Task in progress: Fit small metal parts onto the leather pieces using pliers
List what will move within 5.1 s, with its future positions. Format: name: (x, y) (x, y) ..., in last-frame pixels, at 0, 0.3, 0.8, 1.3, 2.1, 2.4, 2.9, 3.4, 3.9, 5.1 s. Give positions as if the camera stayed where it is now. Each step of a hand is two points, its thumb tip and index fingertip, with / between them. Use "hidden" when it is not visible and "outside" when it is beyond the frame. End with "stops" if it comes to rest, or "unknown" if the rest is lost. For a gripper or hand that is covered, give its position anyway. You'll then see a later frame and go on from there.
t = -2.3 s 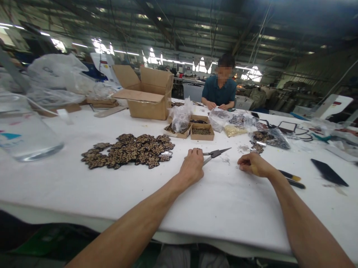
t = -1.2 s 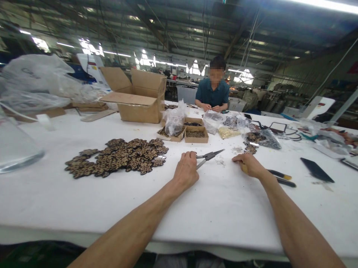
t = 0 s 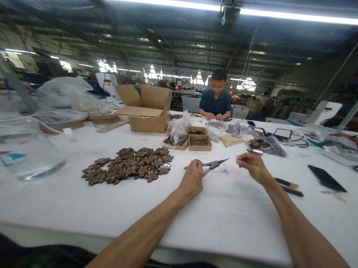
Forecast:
grey needle-nose pliers: (213, 165) (216, 168) (217, 169) (217, 169) (217, 169) (218, 169) (217, 169) (217, 170) (219, 171) (220, 172)
small metal ring: (237, 159) (234, 163) (233, 165) (230, 166) (231, 166) (232, 166) (232, 166) (232, 168) (235, 169) (235, 169)
right hand: (238, 163)/(239, 162) (236, 163)/(235, 162) (237, 165)/(234, 163) (233, 167)/(233, 165) (234, 168)/(234, 166) (235, 168)/(235, 165) (235, 168)/(234, 165) (235, 171)/(233, 165) (239, 172)/(237, 168) (238, 171)/(237, 169)

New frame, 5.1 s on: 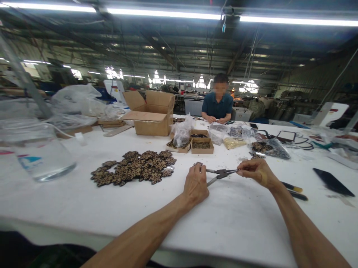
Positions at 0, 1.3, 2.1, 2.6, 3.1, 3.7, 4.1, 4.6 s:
grey needle-nose pliers: (222, 174) (221, 178) (216, 165) (214, 164) (215, 167) (216, 168) stops
left hand: (202, 186)/(207, 170) (202, 186)/(208, 177) (199, 179)/(205, 168) (198, 178)/(205, 167) (198, 179)/(204, 168) (199, 180)/(205, 170) stops
right hand: (240, 174)/(239, 171) (240, 180)/(239, 178) (238, 181)/(237, 178) (246, 172)/(238, 166) (248, 172)/(242, 171) (246, 173)/(246, 174) (246, 172)/(246, 173) (241, 164)/(241, 166)

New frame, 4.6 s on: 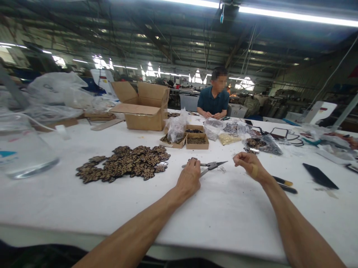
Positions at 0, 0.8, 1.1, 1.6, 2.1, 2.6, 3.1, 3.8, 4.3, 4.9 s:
small metal ring: (233, 159) (228, 164) (228, 164) (227, 164) (228, 163) (229, 164) (230, 162) (227, 165) (227, 165) (230, 164)
right hand: (235, 160)/(235, 162) (234, 164)/(233, 165) (234, 165)/(232, 163) (231, 167)/(229, 163) (230, 165)/(230, 161) (232, 166)/(232, 163) (232, 164)/(231, 161) (225, 171)/(223, 166) (229, 168)/(227, 160) (234, 167)/(233, 165)

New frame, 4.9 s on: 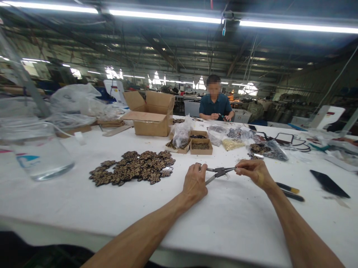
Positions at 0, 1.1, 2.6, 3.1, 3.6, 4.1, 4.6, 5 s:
grey needle-nose pliers: (220, 172) (220, 173) (216, 170) (215, 167) (212, 165) (213, 168) (215, 169) (216, 171)
left hand: (200, 184)/(207, 170) (201, 184)/(205, 170) (199, 185)/(204, 171) (199, 182)/(203, 168) (196, 181)/(200, 169) (197, 183)/(201, 168) stops
right hand: (238, 171)/(237, 170) (238, 173)/(235, 171) (241, 181)/(239, 179) (232, 173)/(230, 172) (244, 171)/(238, 169) (245, 174)/(238, 171) (242, 176)/(241, 177) (240, 175)/(241, 176)

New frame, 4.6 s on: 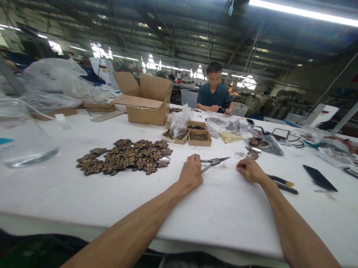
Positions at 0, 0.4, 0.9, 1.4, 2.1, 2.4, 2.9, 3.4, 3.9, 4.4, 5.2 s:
right hand: (239, 169)/(238, 170) (238, 168)/(238, 169) (238, 160)/(237, 162) (239, 162)/(238, 164) (235, 164)/(234, 162) (236, 165)/(235, 162) (236, 163)/(235, 160) (236, 162)/(235, 158) (236, 164)/(236, 160) stops

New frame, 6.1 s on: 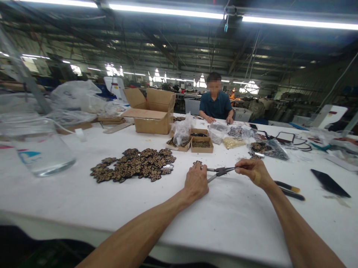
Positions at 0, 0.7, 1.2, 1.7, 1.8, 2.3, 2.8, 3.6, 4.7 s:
grey needle-nose pliers: (220, 172) (226, 170) (221, 169) (217, 169) stops
small metal ring: (235, 168) (241, 167) (242, 159) hidden hidden hidden hidden hidden hidden
right hand: (237, 171)/(237, 168) (237, 168)/(237, 166) (245, 163)/(242, 158) (240, 173)/(240, 173) (239, 180)/(240, 180) (241, 176)/(241, 175) (240, 170)/(239, 170) (247, 168)/(241, 164) (245, 171)/(244, 172)

